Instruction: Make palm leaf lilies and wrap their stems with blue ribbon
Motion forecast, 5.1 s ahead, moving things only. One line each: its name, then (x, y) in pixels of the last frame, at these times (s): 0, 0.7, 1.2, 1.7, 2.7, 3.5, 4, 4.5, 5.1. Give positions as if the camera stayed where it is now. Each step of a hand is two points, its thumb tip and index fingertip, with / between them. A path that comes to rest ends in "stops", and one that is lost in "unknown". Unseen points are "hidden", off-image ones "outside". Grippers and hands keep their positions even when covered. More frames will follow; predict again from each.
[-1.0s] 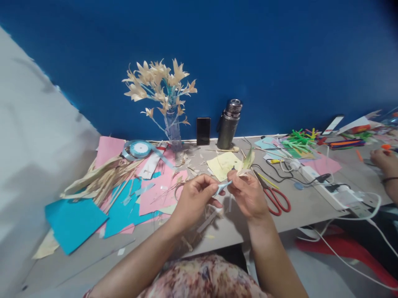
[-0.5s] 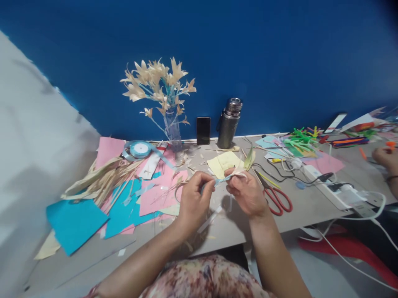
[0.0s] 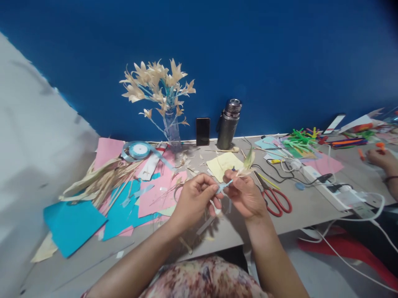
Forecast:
palm leaf lily with blue ribbon on its stem: (228, 184) (230, 183) (223, 179) (222, 185) (215, 176) (201, 171) (213, 163) (217, 158) (224, 159)
blue hot glue gun: hidden hidden hidden (239, 177) (239, 177) (239, 177) (246, 176) (275, 156) (262, 161)
left hand: (221, 185)/(217, 190) (228, 192)/(225, 192) (217, 187)/(216, 192) (217, 183)/(220, 194) (214, 184)/(209, 190) (200, 177)/(195, 180) (213, 164)/(210, 163) (215, 163)/(211, 161) (225, 163)/(220, 165)
right hand: (233, 178)/(234, 182) (236, 175)/(233, 177) (227, 177)/(225, 177) (223, 180)/(224, 187) (214, 184)/(214, 189) (253, 177)/(253, 188) (240, 189)/(243, 185) (269, 172)/(263, 176) (252, 177)/(244, 178)

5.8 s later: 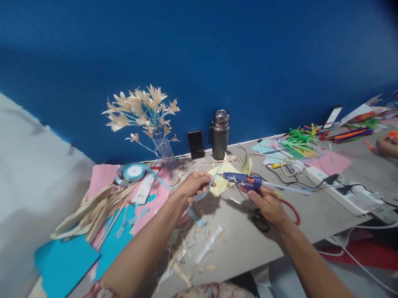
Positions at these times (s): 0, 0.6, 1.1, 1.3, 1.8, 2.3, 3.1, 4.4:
palm leaf lily with blue ribbon on its stem: (215, 175) (216, 174) (216, 174) (216, 174) (216, 174) (216, 174) (223, 185) (219, 192)
blue hot glue gun: (244, 180) (245, 180) (244, 179) (240, 180) (240, 180) (240, 182) (231, 201) hidden
left hand: (215, 180)/(212, 182) (214, 181)/(211, 180) (211, 185)/(211, 181) (211, 185)/(210, 181) (211, 185)/(211, 181) (211, 184)/(210, 180) (221, 193)/(215, 196) (214, 205)/(210, 204)
right hand: (247, 190)/(241, 190) (248, 189)/(241, 188) (247, 189)/(241, 188) (246, 190)/(241, 190) (246, 190)/(242, 192) (244, 191)/(243, 195) (232, 186)/(229, 183) (224, 192)/(223, 185)

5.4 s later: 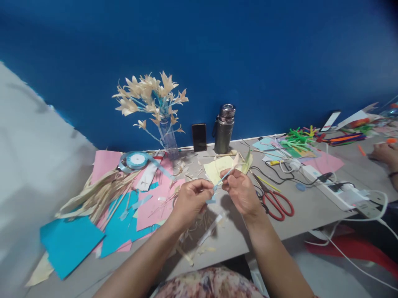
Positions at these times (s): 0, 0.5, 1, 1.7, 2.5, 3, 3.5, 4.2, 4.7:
palm leaf lily with blue ribbon on its stem: (223, 179) (225, 185) (226, 185) (213, 188) (223, 190) (219, 188) (208, 180) (214, 167) (223, 163)
blue hot glue gun: hidden hidden hidden hidden hidden hidden (237, 191) (248, 180) (251, 176)
left hand: (216, 191)/(213, 191) (219, 201)/(216, 199) (220, 203)/(217, 202) (209, 192)/(205, 191) (220, 206)/(216, 205) (213, 204)/(209, 204) (205, 194)/(199, 195) (213, 175)/(208, 176) (224, 170)/(219, 170)
right hand: (227, 176)/(225, 176) (232, 178)/(228, 178) (230, 180)/(228, 181) (221, 184)/(219, 192) (227, 180)/(224, 188) (229, 180)/(222, 180) (250, 198)/(246, 192) (249, 186)/(244, 179) (254, 187)/(247, 184)

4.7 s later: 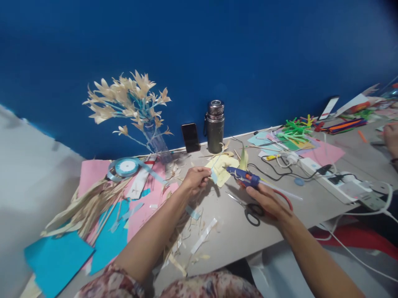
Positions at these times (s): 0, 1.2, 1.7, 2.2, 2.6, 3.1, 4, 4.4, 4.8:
palm leaf lily with blue ribbon on its stem: (215, 165) (218, 165) (217, 163) (221, 170) (222, 180) (219, 187) (222, 187) (223, 192) (222, 191)
blue hot glue gun: (244, 176) (236, 180) (228, 190) (217, 204) stops
left hand: (216, 172)/(212, 172) (217, 174)/(213, 174) (214, 174)/(211, 175) (216, 184)/(214, 184) (214, 195)/(214, 193) (209, 205)/(208, 201) (209, 203)/(208, 203) (212, 214)/(210, 210) (210, 217)/(208, 213)
right hand: (248, 188)/(242, 185) (239, 191)/(235, 190) unknown

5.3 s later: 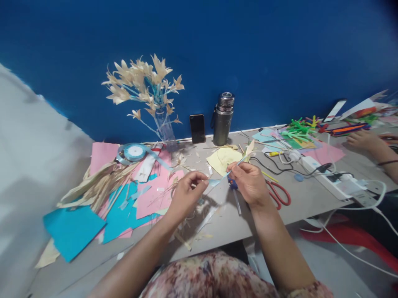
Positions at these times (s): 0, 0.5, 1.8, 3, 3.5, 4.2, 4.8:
palm leaf lily with blue ribbon on its stem: (229, 173) (228, 172) (227, 175) (217, 178) (208, 187) (224, 185) (227, 184)
left hand: (208, 182)/(208, 183) (217, 186)/(213, 180) (215, 197)/(217, 194) (210, 185)/(203, 199) (197, 196)/(205, 192) (211, 203)/(217, 205) (217, 201)/(212, 197)
right hand: (231, 166)/(230, 170) (229, 167)/(228, 173) (229, 168)/(228, 174) (220, 178)/(217, 183) (211, 185)/(208, 193) (232, 173)/(229, 177) (233, 174)/(230, 178)

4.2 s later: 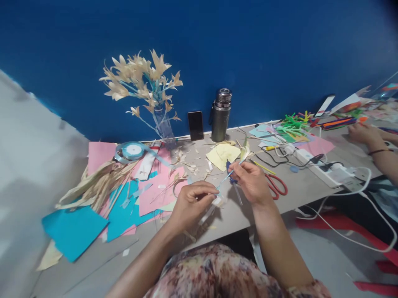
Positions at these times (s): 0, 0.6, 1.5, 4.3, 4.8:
palm leaf lily with blue ribbon on its stem: (226, 177) (229, 176) (213, 153) (221, 142) (220, 141)
left hand: (215, 194)/(221, 195) (221, 192)/(215, 189) (212, 168)/(206, 169) (220, 155)/(214, 155) (219, 155)/(213, 155)
right hand: (233, 165)/(231, 169) (235, 165)/(232, 170) (244, 179)/(241, 174) unknown

